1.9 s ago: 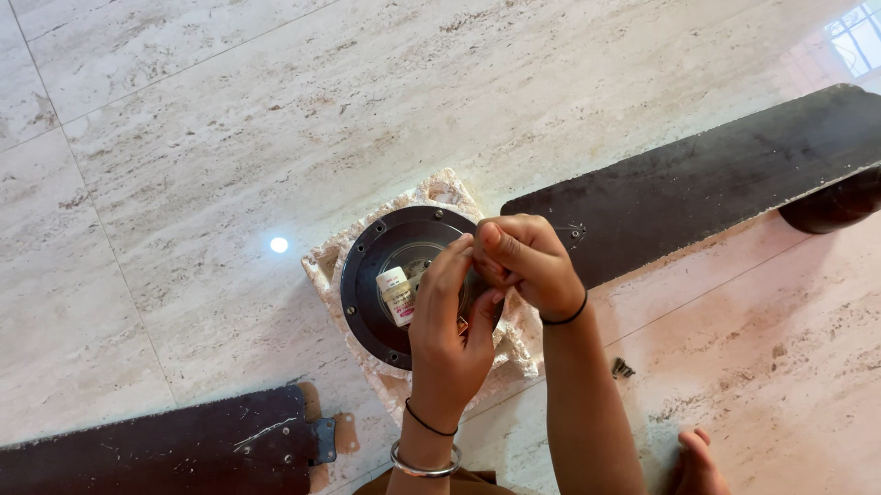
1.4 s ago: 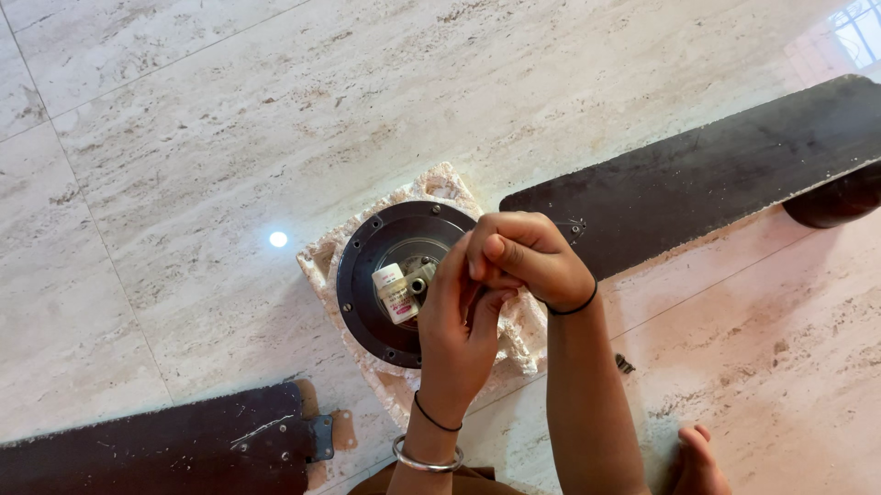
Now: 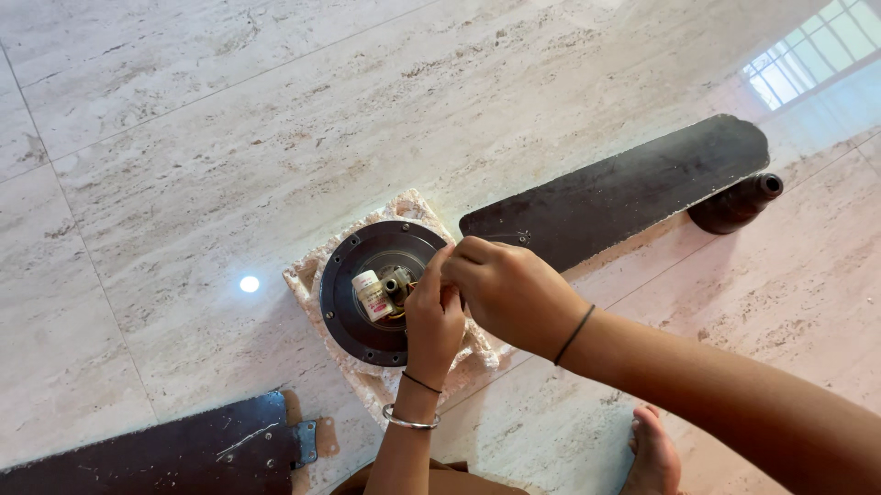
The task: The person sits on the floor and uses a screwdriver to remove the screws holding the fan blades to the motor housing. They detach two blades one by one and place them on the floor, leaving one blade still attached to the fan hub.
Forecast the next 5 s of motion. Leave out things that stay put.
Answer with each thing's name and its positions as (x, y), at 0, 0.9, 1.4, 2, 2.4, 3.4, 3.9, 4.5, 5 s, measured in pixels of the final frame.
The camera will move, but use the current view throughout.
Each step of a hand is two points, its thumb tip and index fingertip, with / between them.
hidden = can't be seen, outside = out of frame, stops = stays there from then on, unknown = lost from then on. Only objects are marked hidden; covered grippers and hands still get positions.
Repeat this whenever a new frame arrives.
small black-handled screwdriver: hidden hidden (488, 258) (479, 268) (480, 266) (485, 262) (484, 260) (475, 265) (472, 276)
left hand: (454, 279)/(450, 244) (459, 280)/(461, 264) (463, 279)/(458, 263) (460, 284)/(459, 263) (458, 285)/(457, 265) (425, 289)/(432, 270) (429, 289)/(436, 271) stops
right hand: (462, 286)/(451, 278) (494, 297)/(475, 282) (482, 264)/(481, 257) (494, 277)/(486, 266) (488, 281)/(480, 272) (493, 270)/(480, 246) (496, 271)/(480, 264) (492, 288)/(476, 263) (503, 287)/(475, 271)

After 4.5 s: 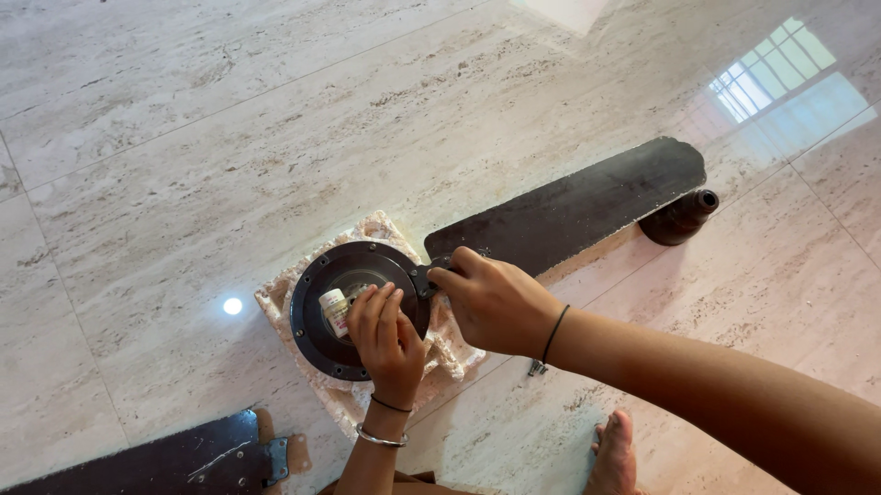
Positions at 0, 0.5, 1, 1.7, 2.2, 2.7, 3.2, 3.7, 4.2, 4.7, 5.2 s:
small black-handled screwdriver: (436, 283) (433, 294) (435, 284) (436, 286) (432, 281) (435, 279) (431, 283) (429, 282) (426, 286) (428, 285) (426, 301)
right hand: (452, 305)/(437, 281) (463, 304)/(436, 289) (468, 287)/(437, 276) (460, 294)/(441, 282) (436, 284)/(437, 273) (457, 280)/(432, 271) (439, 283)/(437, 278) (436, 281)/(433, 274) (432, 289)/(429, 281) (434, 285)/(431, 280) (443, 307)/(432, 300)

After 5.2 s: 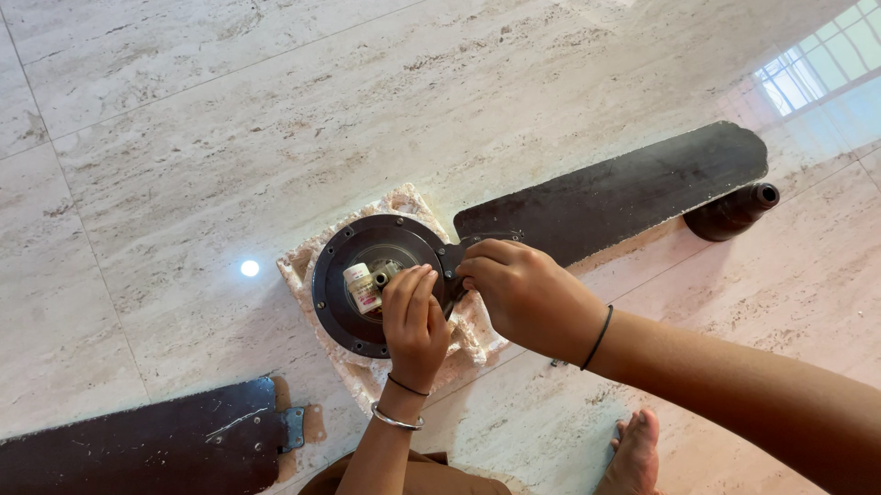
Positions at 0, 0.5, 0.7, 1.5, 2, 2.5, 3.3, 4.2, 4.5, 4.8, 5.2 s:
small black-handled screwdriver: (463, 281) (473, 253) (468, 256) (470, 250) (460, 270) (477, 269) (677, 385) (556, 325) (469, 243) (453, 233) (453, 228)
left hand: (426, 290)/(433, 271) (427, 290)/(434, 272) (427, 292)/(435, 272) (427, 291)/(436, 272) (426, 290)/(434, 272) (428, 292)/(437, 274) (465, 294)/(465, 279) (549, 369)/(554, 348) (548, 356)/(550, 340) (529, 334)/(533, 324) (526, 332)/(529, 323)
right hand: (480, 287)/(469, 279) (482, 247)/(479, 239) (478, 249)/(475, 241) (460, 251)/(461, 237) (466, 278)/(456, 274) (493, 263)/(482, 258) (717, 420)/(695, 378) (578, 340)/(568, 320) (485, 245)/(479, 232) (460, 222)/(469, 218) (449, 217)/(472, 221)

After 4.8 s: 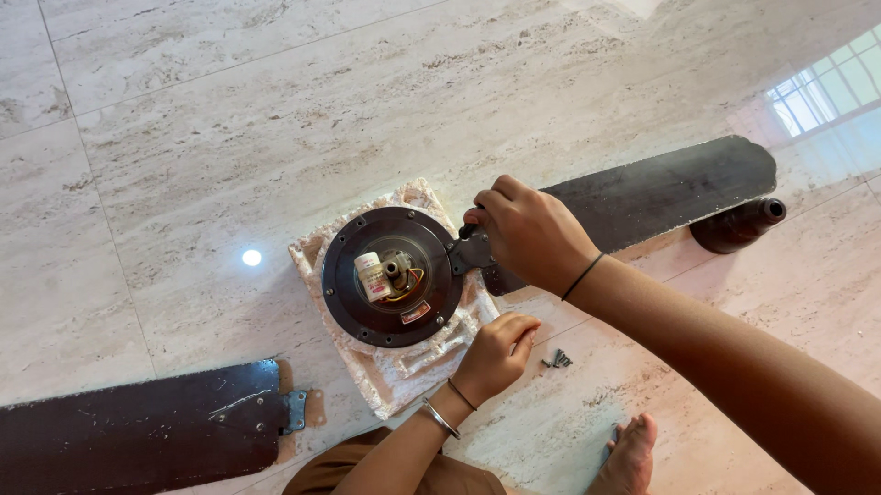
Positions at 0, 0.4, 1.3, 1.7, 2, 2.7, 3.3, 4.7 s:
small black-handled screwdriver: (468, 228) (468, 223) (471, 227) (469, 229) (468, 235) (463, 251) (462, 244) hidden
left hand: (533, 334)/(537, 323) (530, 331)/(533, 322) (509, 313)/(514, 302) (510, 312)/(514, 301) (511, 314)/(515, 303) (513, 316)/(516, 309) (516, 318)/(519, 304) (501, 306)/(503, 293)
right hand: (476, 217)/(485, 215) (465, 212)/(487, 218) (470, 212)/(487, 219) (462, 226)/(480, 231) (463, 243)/(491, 250) (473, 269)/(505, 275) (470, 256)/(498, 260) (471, 252)/(463, 247)

